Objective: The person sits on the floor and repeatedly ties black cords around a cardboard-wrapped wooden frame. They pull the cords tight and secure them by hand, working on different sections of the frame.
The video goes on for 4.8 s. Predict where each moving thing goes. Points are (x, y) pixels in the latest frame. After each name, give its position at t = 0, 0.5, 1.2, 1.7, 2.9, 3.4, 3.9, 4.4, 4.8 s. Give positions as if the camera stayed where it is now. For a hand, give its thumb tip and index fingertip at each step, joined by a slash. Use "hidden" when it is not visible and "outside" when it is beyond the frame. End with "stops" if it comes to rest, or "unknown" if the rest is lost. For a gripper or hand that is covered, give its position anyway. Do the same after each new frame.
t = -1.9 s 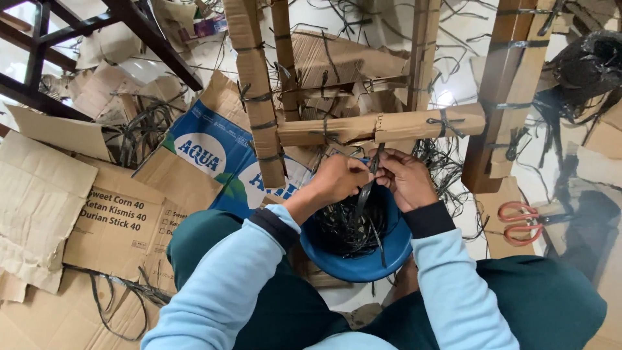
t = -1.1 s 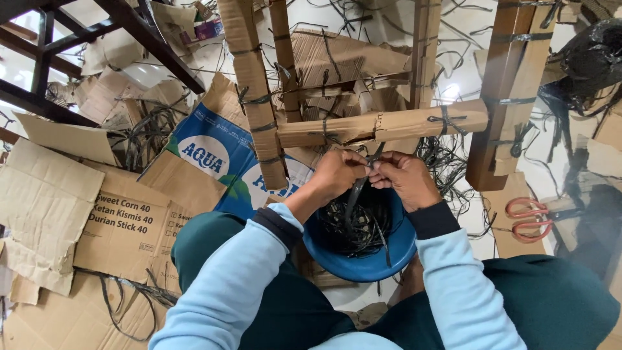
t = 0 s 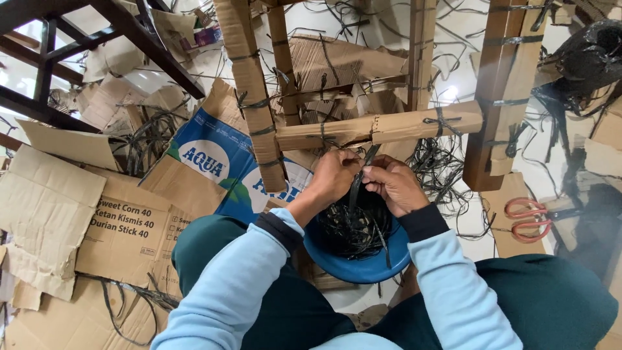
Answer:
black plastic cord strip: (360, 178) (363, 176) (360, 177) (360, 175) (346, 132) (403, 150) (358, 195) (360, 168) (359, 159)
left hand: (364, 160)/(362, 159) (363, 164)/(361, 157) (360, 162)/(361, 162) (361, 166)/(360, 163) (346, 136)/(348, 129) (403, 159)/(400, 155) (356, 111)/(343, 129) (355, 109)/(345, 130) (357, 110)/(346, 121)
right hand: (363, 169)/(367, 166) (367, 170)/(369, 157) (369, 171)/(365, 165) (369, 168)/(366, 164) (385, 180)/(379, 172) (394, 166)/(380, 163) (359, 191)/(349, 194) (359, 155)/(347, 158) (359, 153)/(357, 161)

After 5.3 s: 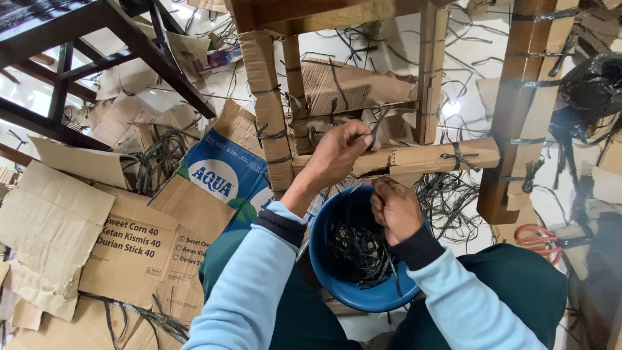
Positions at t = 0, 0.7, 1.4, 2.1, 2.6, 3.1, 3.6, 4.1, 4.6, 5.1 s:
black plastic cord strip: (373, 146) (379, 163) (381, 161) (388, 166) (378, 156) (368, 157) (369, 163) (373, 162) (371, 166) (371, 168)
left hand: (370, 134)/(376, 138) (371, 163)/(382, 159) (380, 154)/(382, 155) (377, 151)/(376, 154) (378, 154)/(379, 145) (366, 162)/(373, 124) (355, 169)/(365, 163) (368, 154)/(366, 156) (365, 143)/(363, 145) (374, 142)/(376, 151)
right hand: (379, 179)/(371, 194) (383, 152)/(388, 157) (387, 168)/(385, 170) (414, 170)/(414, 168) (373, 166)/(388, 147) (377, 162)/(381, 167) (382, 164)/(378, 159) (384, 164)/(389, 165) (384, 189)/(382, 190) (381, 188)/(383, 189)

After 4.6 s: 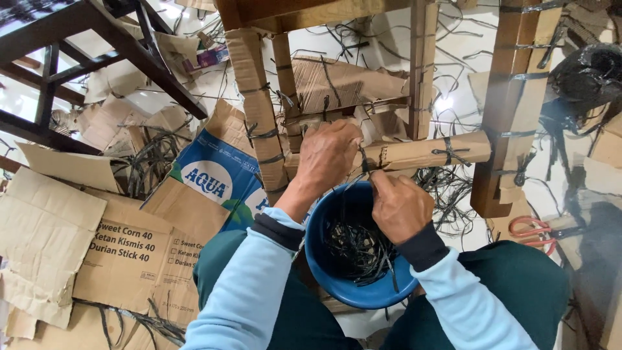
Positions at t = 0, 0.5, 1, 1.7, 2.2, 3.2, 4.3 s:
left hand: (358, 140)/(356, 143) (367, 139)/(369, 148) (368, 151)/(375, 151) (354, 159)/(358, 151) (358, 151)/(362, 155) (369, 157)/(370, 156) (364, 151)/(369, 152)
right hand: (378, 186)/(377, 187) (375, 186)/(378, 186) (395, 162)/(392, 167) (394, 159)/(392, 165) (396, 158)/(395, 165) (377, 175)/(375, 182) (378, 158)/(377, 160)

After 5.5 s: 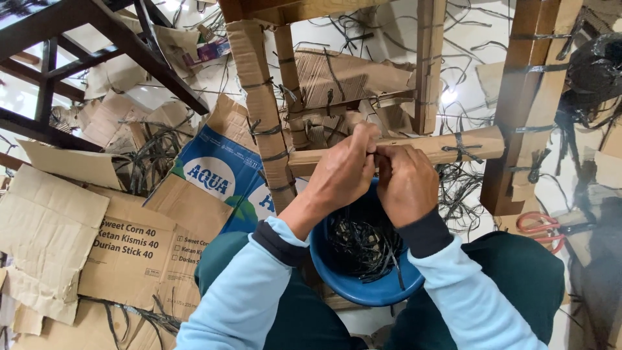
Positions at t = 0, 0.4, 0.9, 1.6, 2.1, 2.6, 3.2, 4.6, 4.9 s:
left hand: (371, 158)/(375, 141) (367, 156)/(372, 147) (372, 161)/(365, 160) (358, 152)/(359, 153) (353, 151)/(351, 152) (391, 204)/(403, 208) (461, 298)/(462, 279) (391, 175)/(376, 205) (375, 169)/(363, 198)
right hand: (381, 157)/(383, 152) (386, 154)/(377, 149) (382, 156)/(377, 154) (385, 160)/(386, 162) (387, 169)/(391, 171) (396, 200)/(395, 198) (403, 226)/(407, 221) (360, 235)/(360, 234) (345, 230)/(350, 218)

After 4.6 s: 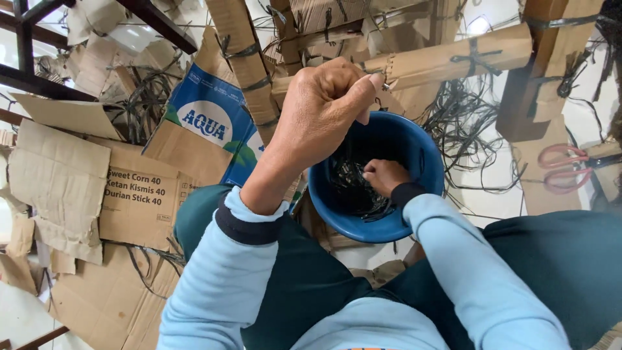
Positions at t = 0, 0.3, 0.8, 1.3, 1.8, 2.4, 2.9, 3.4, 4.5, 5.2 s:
black plastic cord strip: hidden (350, 165) (365, 136) (364, 135) (377, 127) (377, 130) stops
left hand: (377, 77)/(362, 120) (359, 72)/(348, 114) (347, 132)/(329, 149) (367, 125)/(359, 142) (380, 116)/(385, 124) (374, 131)/(376, 133) (371, 130)/(375, 130) (374, 135)/(377, 138) (376, 143)/(374, 145) (373, 138)/(370, 137)
right hand: (364, 173)/(364, 172) (349, 169)/(355, 157) (366, 146)/(367, 142) (377, 153)/(381, 149) (385, 138)/(380, 141) (391, 135)/(385, 131) (392, 132)/(387, 132) (386, 135)/(385, 132) (387, 141)/(384, 137) (384, 138)/(383, 138)

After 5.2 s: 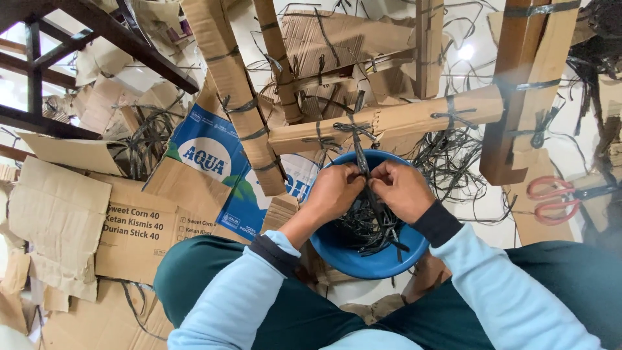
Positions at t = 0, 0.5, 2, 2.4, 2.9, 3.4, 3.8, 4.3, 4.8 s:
black plastic cord strip: (365, 173) (365, 171) (370, 176) (373, 178) (384, 189) (362, 182) (364, 185) (379, 205) (375, 193)
left hand: (363, 180)/(361, 177) (366, 179)/(364, 179) (360, 184)/(363, 183) (365, 190)/(368, 190) (364, 210)/(364, 216) (353, 183)/(355, 184) (352, 197)/(351, 194) (337, 222)/(337, 222) (339, 209)/(339, 220)
right hand: (373, 179)/(373, 179) (371, 177)/(373, 176) (371, 178)/(367, 183) (384, 169)/(381, 172) (413, 150)/(401, 162) (374, 165)/(370, 183) (382, 168)/(373, 171) (415, 144)/(405, 148) (399, 151)/(391, 158)

